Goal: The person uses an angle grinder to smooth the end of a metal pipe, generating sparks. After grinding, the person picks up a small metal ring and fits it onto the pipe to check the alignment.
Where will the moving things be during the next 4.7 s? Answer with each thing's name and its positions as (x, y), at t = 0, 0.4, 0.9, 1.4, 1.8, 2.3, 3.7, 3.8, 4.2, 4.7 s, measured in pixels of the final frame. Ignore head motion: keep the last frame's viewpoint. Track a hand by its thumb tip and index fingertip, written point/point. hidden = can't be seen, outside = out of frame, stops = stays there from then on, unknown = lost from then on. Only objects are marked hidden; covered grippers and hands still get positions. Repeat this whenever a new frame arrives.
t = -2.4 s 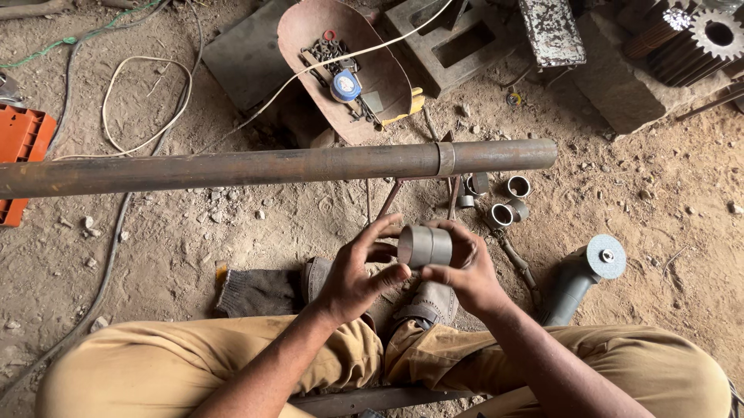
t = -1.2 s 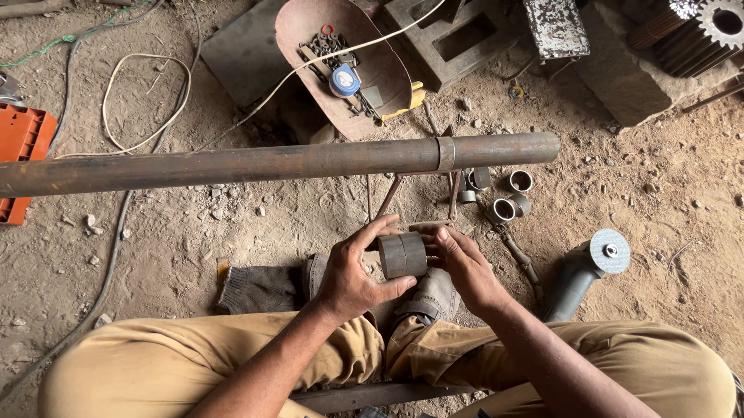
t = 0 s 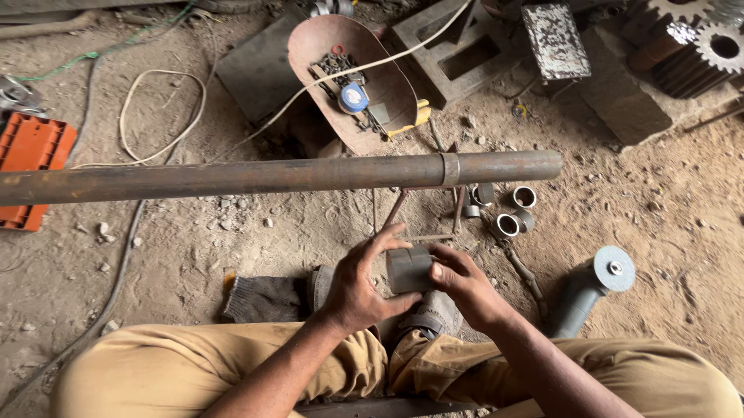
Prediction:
pair of short steel rings: (408, 269) (417, 270) (475, 266) (490, 235) stops
left hand: (421, 298)/(402, 225) (426, 302)/(408, 227) (413, 299)/(406, 234) (391, 350)/(396, 303) (392, 349)/(397, 299) (395, 344)/(400, 298) (394, 340)/(396, 299) stops
right hand: (436, 270)/(433, 246) (419, 288)/(427, 247) (472, 275)/(486, 249) (443, 312)/(436, 267) (433, 319)/(423, 277) (433, 319)/(422, 276) (428, 314)/(419, 275) stops

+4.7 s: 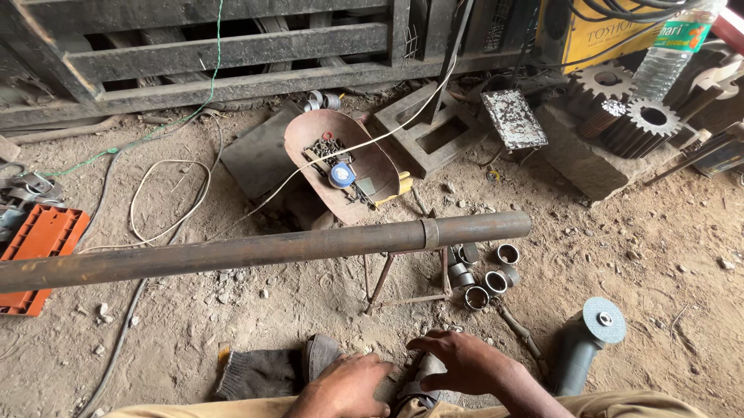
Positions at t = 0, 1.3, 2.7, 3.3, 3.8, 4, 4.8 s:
long rusty metal pipe: (267, 248) (267, 248) (255, 250) (282, 249) (281, 251) (281, 251) (291, 252)
left hand: (385, 415)/(389, 368) (390, 408)/(376, 365) (331, 287)/(348, 226) (308, 258)/(313, 232) (309, 262)/(314, 239) stops
right hand: (417, 391)/(406, 346) (404, 409)/(383, 367) (436, 263)/(415, 213) (419, 260)/(401, 213) (420, 258)/(416, 222) (422, 252)/(421, 227) (425, 254)/(418, 222)

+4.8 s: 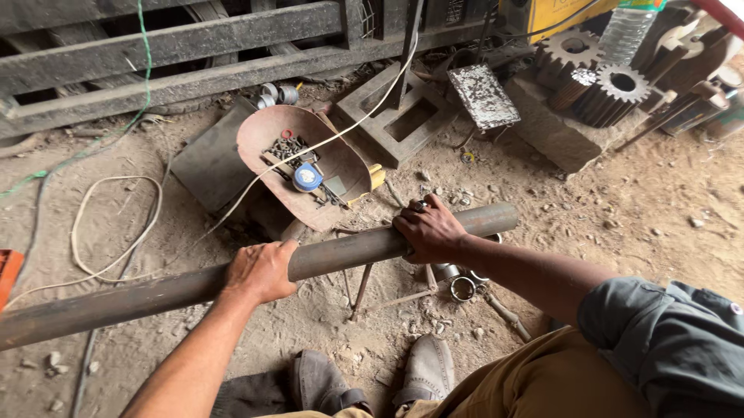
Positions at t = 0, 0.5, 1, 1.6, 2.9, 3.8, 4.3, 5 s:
long rusty metal pipe: (263, 273) (263, 270) (262, 273) (297, 261) (266, 265) (286, 265) (284, 264) (250, 275)
right hand: (406, 255)/(396, 222) (432, 254)/(423, 216) (458, 238)/(441, 210) (473, 247)/(469, 206) (488, 235)/(476, 206) (482, 246)/(471, 197) (478, 237)/(474, 211) (504, 186)/(503, 163)

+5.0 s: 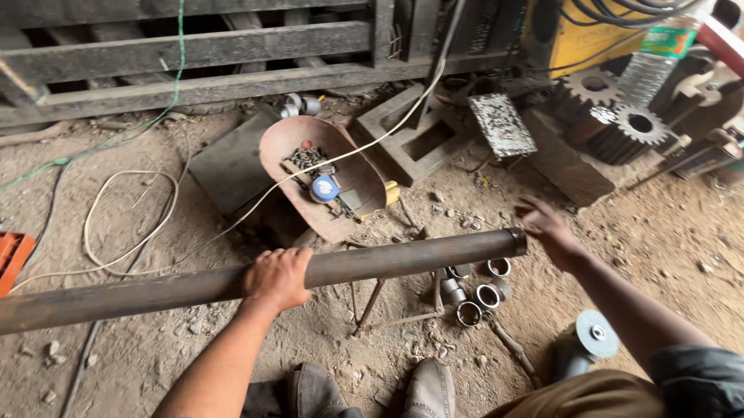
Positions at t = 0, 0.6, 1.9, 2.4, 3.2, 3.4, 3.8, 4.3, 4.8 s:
long rusty metal pipe: (265, 279) (260, 284) (270, 280) (272, 280) (271, 281) (275, 280) (273, 279) (252, 279) (339, 267)
left hand: (301, 288)/(301, 258) (297, 294)/(302, 254) (305, 278)/(308, 258) (308, 279)/(309, 256) (311, 280)/(308, 258) (312, 281)/(310, 257) (312, 283)/(309, 256) (310, 281)/(308, 254) (334, 290)/(337, 247)
right hand: (521, 218)/(521, 195) (505, 203)/(511, 192) (344, 175)/(336, 177) (342, 173)/(346, 175) (345, 163)/(351, 173) (341, 163)/(346, 169) (347, 166)/(347, 162) (445, 245)/(434, 233) (445, 340)/(442, 336)

